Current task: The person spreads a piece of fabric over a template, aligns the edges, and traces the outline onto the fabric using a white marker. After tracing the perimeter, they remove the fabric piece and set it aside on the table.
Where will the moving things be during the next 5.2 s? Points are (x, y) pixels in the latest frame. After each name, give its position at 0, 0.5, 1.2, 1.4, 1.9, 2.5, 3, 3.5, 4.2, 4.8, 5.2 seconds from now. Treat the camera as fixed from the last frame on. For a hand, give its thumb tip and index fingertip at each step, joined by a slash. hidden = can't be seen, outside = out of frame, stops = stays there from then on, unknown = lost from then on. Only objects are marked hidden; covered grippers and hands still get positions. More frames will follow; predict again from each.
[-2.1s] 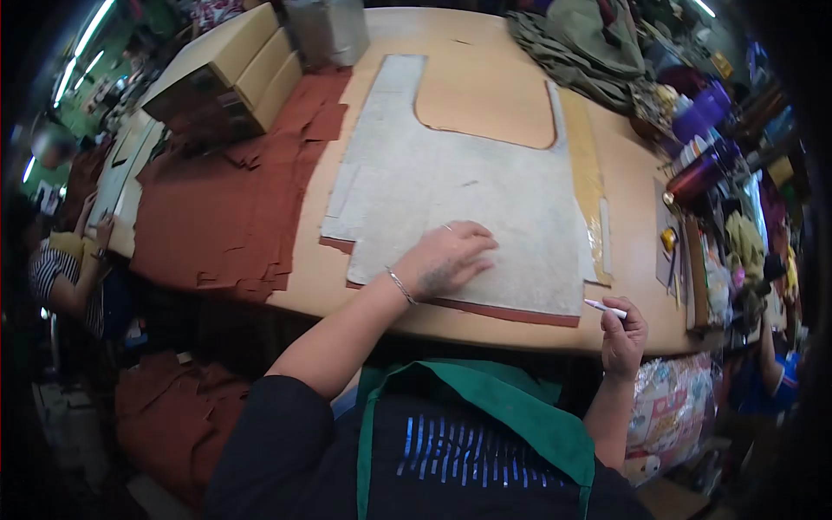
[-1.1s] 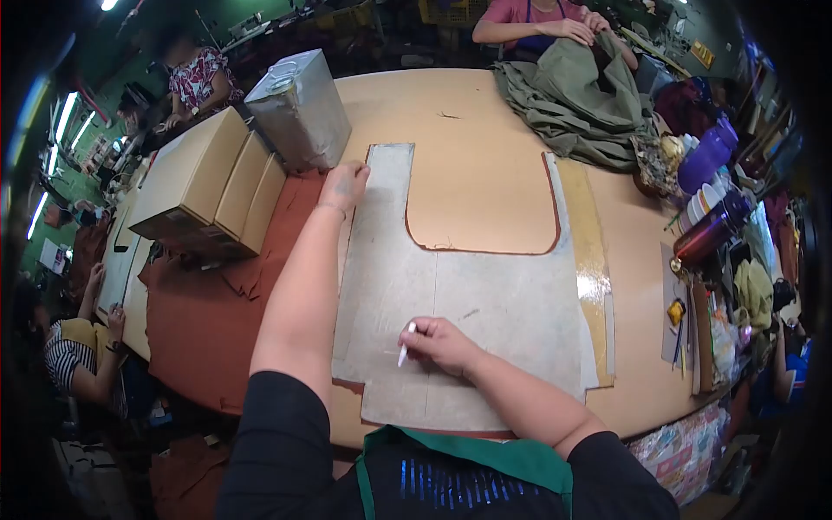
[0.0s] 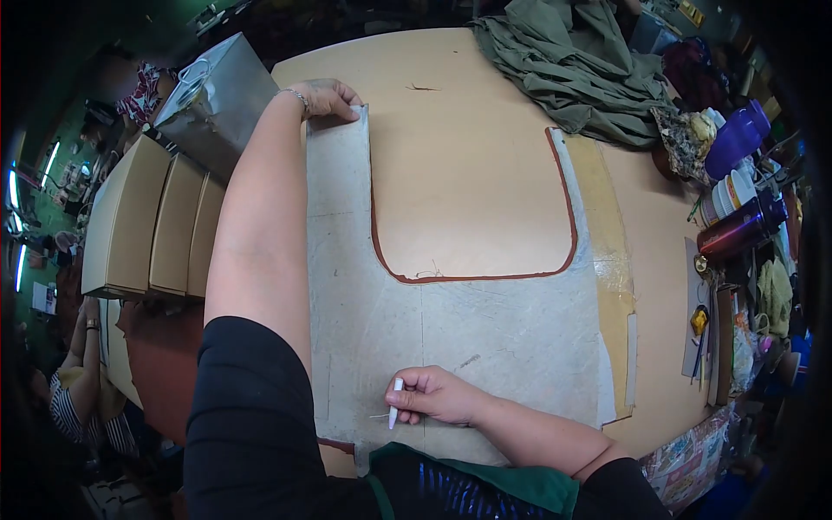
white marker: (395, 403) (394, 403) (394, 402) (394, 403) (565, 347) (635, 364) (634, 367) (638, 364) (646, 353) (643, 359) (642, 360)
left hand: (355, 121)/(359, 115) (365, 125)/(373, 117) (364, 120)/(363, 117) (332, 136)/(320, 135) (317, 296)/(299, 288) (329, 302)/(307, 289) (339, 316)/(304, 290) (341, 315)/(307, 293) (329, 426)/(308, 414) stops
right hand: (386, 395)/(388, 407) (385, 396)/(388, 409) (384, 397)/(387, 409) (384, 396)/(388, 408) (550, 360)/(542, 362) (625, 365)/(638, 356) (627, 365)/(636, 357) (626, 361)/(636, 354) (624, 354)/(635, 344) (622, 361)/(635, 350) (621, 363)/(635, 352)

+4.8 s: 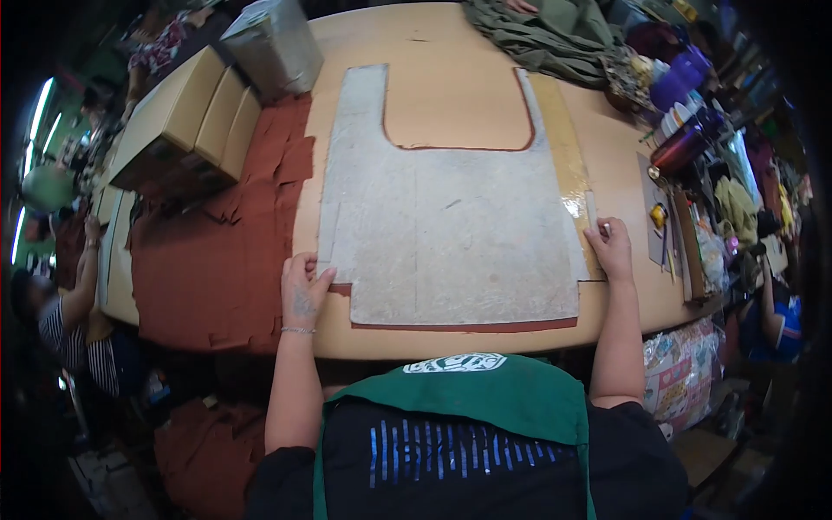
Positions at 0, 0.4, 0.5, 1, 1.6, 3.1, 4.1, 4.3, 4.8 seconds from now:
white marker: (606, 230) (605, 230) (604, 229) (516, 138) (397, 58) (389, 70) (393, 127) (399, 132) (473, 130)
left hand: (332, 273)/(315, 260) (330, 273)/(313, 259) (331, 274)/(313, 259) (348, 163)/(344, 157) (377, 94)/(376, 82) (374, 95)/(377, 82) (422, 213)/(412, 181) (428, 220)/(417, 184) unknown
right hand: (587, 231)/(598, 224) (586, 231)/(598, 224) (586, 231)/(598, 224) (607, 208)/(604, 212) (390, 59)/(393, 68) (384, 72)/(388, 72) (386, 129)/(388, 129) (393, 135)/(396, 136) (466, 133)/(470, 139)

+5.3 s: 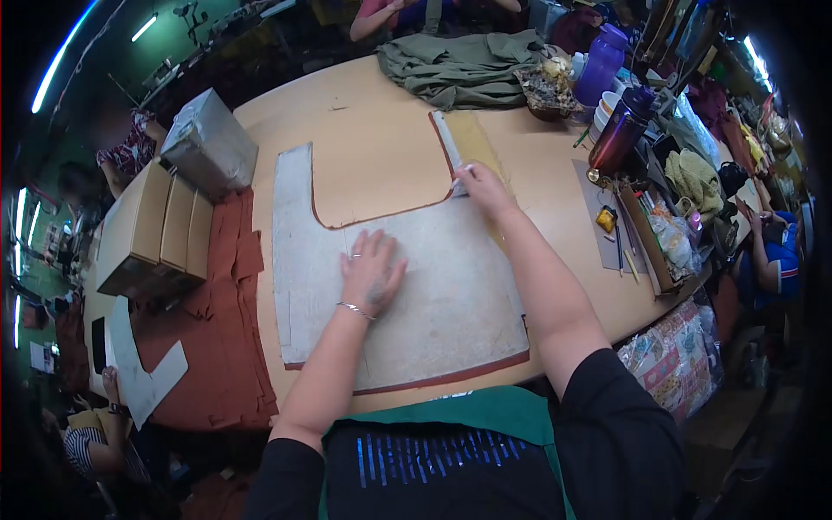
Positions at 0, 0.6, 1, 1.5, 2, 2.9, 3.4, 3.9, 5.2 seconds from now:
white marker: (463, 174) (505, 170) (483, 172) (452, 175) (452, 179) (434, 99) (472, 96) (507, 122) (512, 186)
left hand: (402, 266)/(390, 242) (449, 185)/(444, 164) (446, 188)/(440, 165) (465, 259)/(457, 225) (465, 259)/(456, 224) (465, 253)/(457, 223) (437, 144)/(425, 129) (432, 146)/(425, 129) (447, 190)/(443, 169)
right hand: (460, 172)/(460, 179) (501, 174)/(502, 169) (497, 176)/(500, 169) (445, 172)/(444, 183) (440, 183)/(449, 188) (427, 98)/(428, 103) (466, 89)/(467, 100) (498, 124)/(500, 132) (499, 194)/(505, 186)

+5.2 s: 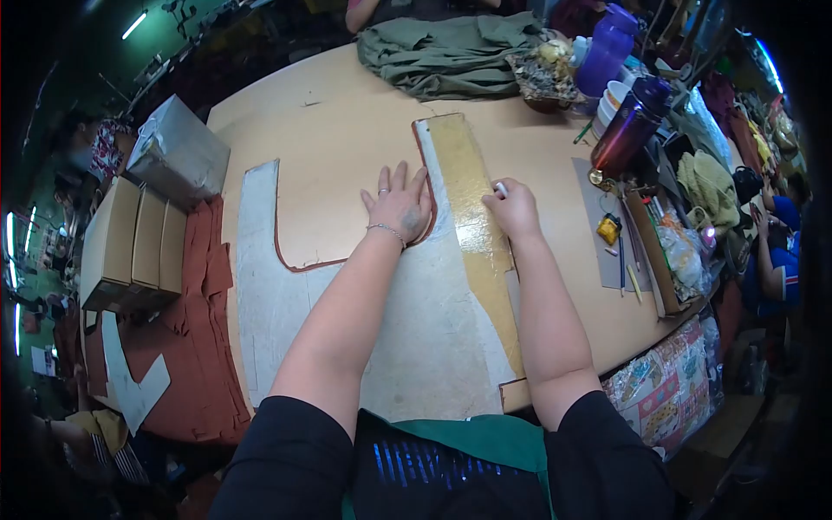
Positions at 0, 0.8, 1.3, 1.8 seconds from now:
white marker: (501, 190) (498, 191) (431, 107) hidden
left hand: (423, 196)/(420, 171) (448, 173)/(437, 146) unknown
right hand: (485, 200)/(492, 190) (491, 189)/(493, 183) (424, 105)/(429, 111) (466, 101)/(471, 104)

